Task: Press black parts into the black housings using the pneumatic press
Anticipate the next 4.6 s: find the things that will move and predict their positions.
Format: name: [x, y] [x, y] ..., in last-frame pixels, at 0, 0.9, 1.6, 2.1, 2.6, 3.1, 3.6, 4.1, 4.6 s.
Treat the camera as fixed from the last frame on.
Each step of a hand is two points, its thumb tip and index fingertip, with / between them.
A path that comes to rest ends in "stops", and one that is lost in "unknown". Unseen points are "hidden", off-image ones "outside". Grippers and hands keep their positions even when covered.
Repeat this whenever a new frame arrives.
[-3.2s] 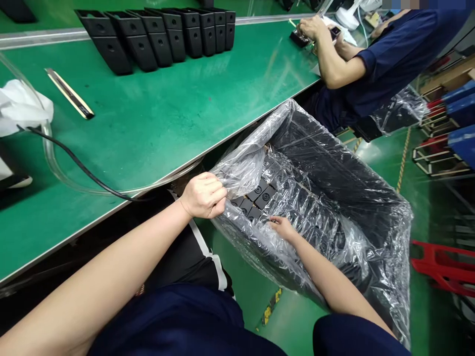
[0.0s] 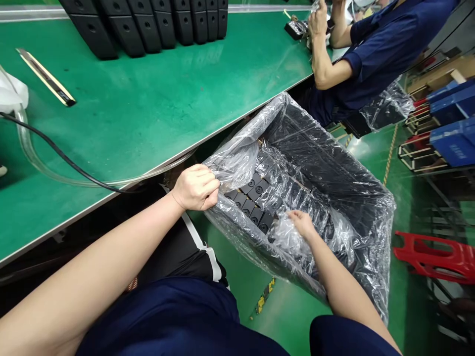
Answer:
crumpled clear plastic film: [288, 233] [283, 227] [272, 195] [237, 168] [240, 178] stops
left hand: [216, 189]/[212, 193] [222, 187]/[220, 187] [294, 242]/[281, 185] [235, 175]/[237, 166] [233, 182]/[235, 171] stops
right hand: [285, 210]/[288, 218] [274, 203]/[278, 209] [258, 187]/[263, 189] [256, 194]/[261, 201] [272, 186]/[273, 187] [271, 190]/[274, 192] [269, 192]/[273, 193] [275, 187]/[277, 190] [286, 179]/[285, 184]

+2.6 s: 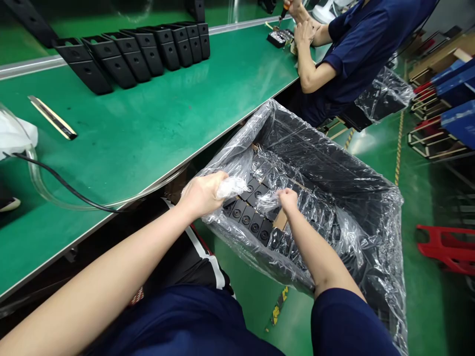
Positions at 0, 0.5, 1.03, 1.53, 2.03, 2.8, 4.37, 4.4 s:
clear plastic film strip: hidden hidden hidden hidden hidden [297, 255] [291, 231] [291, 231]
right hand: [270, 189]/[272, 190] [271, 194]/[274, 195] [269, 196]/[274, 197] [275, 190]/[277, 193] [281, 182]/[282, 187] [273, 227]/[276, 229] unknown

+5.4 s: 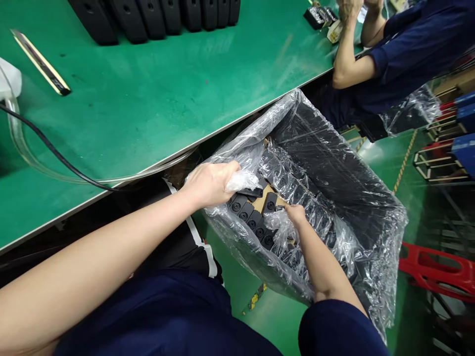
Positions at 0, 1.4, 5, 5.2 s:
crumpled clear plastic film: [242, 181] [247, 202] [262, 209] [261, 203]
clear plastic film strip: [281, 224] [298, 255] hidden hidden
left hand: [234, 186]/[234, 176] [251, 202]/[251, 197] [262, 215]/[264, 197] [258, 206]/[257, 196]
right hand: [285, 200]/[287, 205] [290, 226]/[295, 233] [265, 204]/[263, 204] [276, 192]/[275, 188]

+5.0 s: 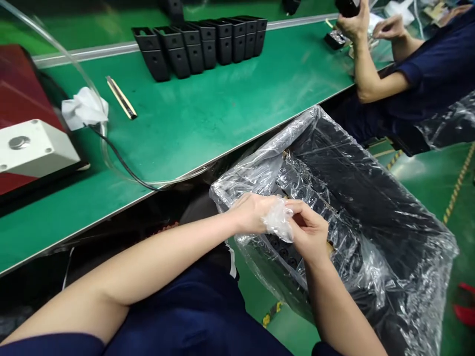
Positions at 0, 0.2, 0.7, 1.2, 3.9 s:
crumpled clear plastic film: [278, 219] [278, 213] [270, 213] [270, 212] [271, 208]
clear plastic film strip: hidden hidden [322, 281] [320, 277] [331, 273]
left hand: [279, 224]/[281, 208] [274, 215]/[274, 206] [269, 215]/[272, 205] stops
right hand: [281, 214]/[280, 213] [293, 203]/[292, 199] [315, 248]/[317, 251] [320, 249]/[320, 252] [328, 247]/[325, 251]

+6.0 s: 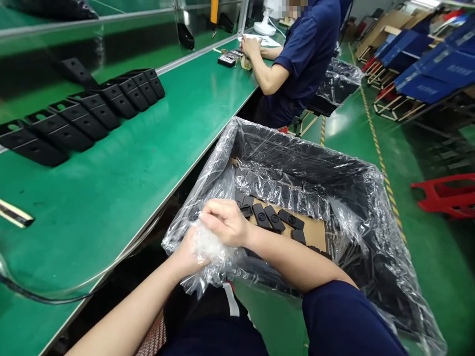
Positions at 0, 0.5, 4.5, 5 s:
crumpled clear plastic film: [210, 244] [211, 224] [220, 215] [220, 215]
long clear plastic film strip: [271, 190] [271, 190] hidden [257, 193]
left hand: [219, 238]/[217, 239] [212, 216]/[222, 209] [217, 211]/[219, 207] [218, 216]/[219, 208]

